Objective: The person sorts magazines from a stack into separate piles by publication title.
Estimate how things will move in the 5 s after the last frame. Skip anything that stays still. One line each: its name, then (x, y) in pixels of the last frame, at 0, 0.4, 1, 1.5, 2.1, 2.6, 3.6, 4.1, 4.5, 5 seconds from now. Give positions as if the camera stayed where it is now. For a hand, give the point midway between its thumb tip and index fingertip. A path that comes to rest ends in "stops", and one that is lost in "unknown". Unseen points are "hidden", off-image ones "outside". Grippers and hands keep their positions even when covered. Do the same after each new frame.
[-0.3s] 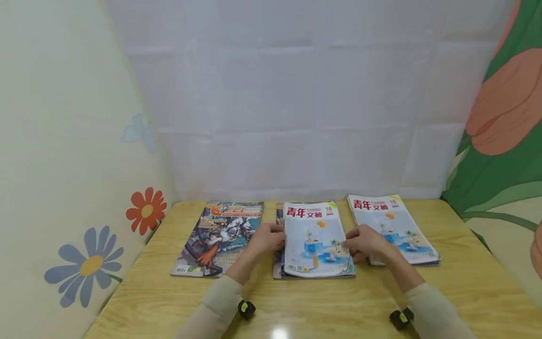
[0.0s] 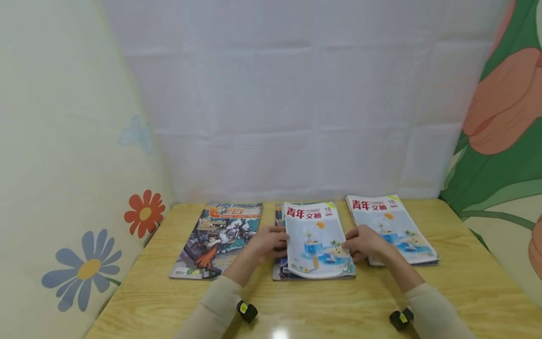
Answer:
white and light blue magazine with red title: (318, 240) (318, 240) (321, 239) (340, 233) (384, 227) (389, 227) (387, 231) (392, 230) stops
left hand: (270, 231) (271, 232) (273, 231) (291, 226) (334, 225) (344, 226) (334, 222) (311, 222) (291, 229) (269, 229)
right hand: (326, 240) (328, 239) (332, 235) (350, 230) (394, 221) (400, 223) (395, 223) (363, 220) (334, 226) (323, 224)

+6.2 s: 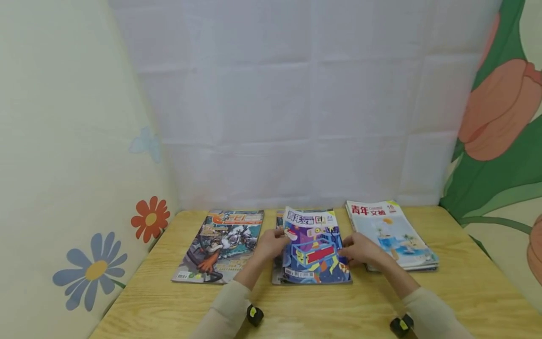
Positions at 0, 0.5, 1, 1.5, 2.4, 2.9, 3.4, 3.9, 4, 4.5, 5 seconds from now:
purple illustrated magazine: (315, 246) (316, 239) (322, 226) (330, 215) (383, 228) (387, 227) (383, 230) stops
left hand: (270, 234) (275, 228) (278, 219) (284, 213) (338, 222) (345, 226) (342, 227) (338, 229) (336, 229) (311, 232) (285, 234)
right hand: (322, 248) (325, 245) (328, 231) (345, 227) (401, 239) (406, 239) (405, 242) (411, 231) (408, 229) (375, 226) (338, 229)

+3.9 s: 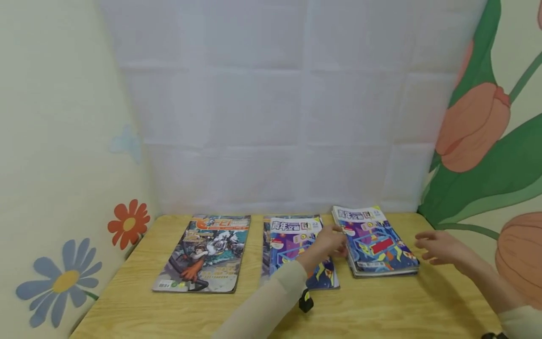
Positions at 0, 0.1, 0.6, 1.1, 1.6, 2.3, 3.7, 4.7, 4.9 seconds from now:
purple illustrated magazine: (300, 250) (300, 250) (300, 250) (300, 250) (300, 250) (302, 251) (301, 234) (337, 212) (352, 219)
left hand: (325, 234) (324, 234) (300, 238) (274, 239) (262, 240) (256, 241) (256, 233) (291, 217) (304, 221)
right hand: (395, 236) (392, 234) (362, 231) (327, 234) (315, 236) (311, 251) (312, 233) (351, 230) (364, 234)

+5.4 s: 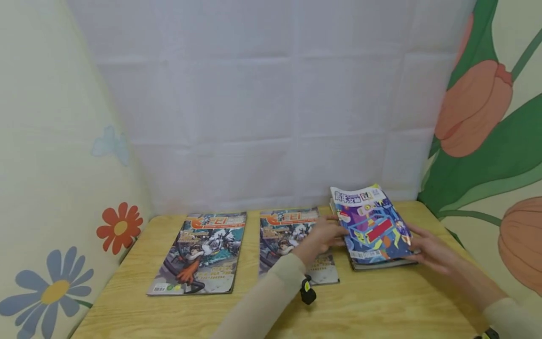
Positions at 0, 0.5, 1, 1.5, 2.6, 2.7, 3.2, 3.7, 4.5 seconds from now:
left hand: (325, 224) (330, 226) (330, 226) (329, 228) (292, 223) (289, 225) (274, 238) (253, 240) (247, 244)
right hand: (384, 233) (389, 235) (387, 235) (386, 237) (349, 227) (343, 227) (315, 242) (311, 248) (314, 252)

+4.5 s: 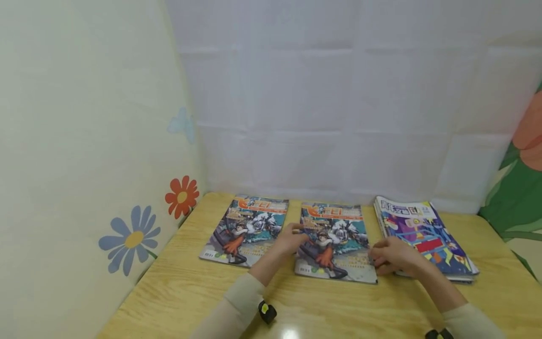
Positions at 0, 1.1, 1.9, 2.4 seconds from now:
comic magazine with orange title: (335, 241) (334, 221) (302, 220) hidden
left hand: (287, 230) (288, 224) (253, 223) unknown
right hand: (351, 249) (347, 239) (319, 237) unknown

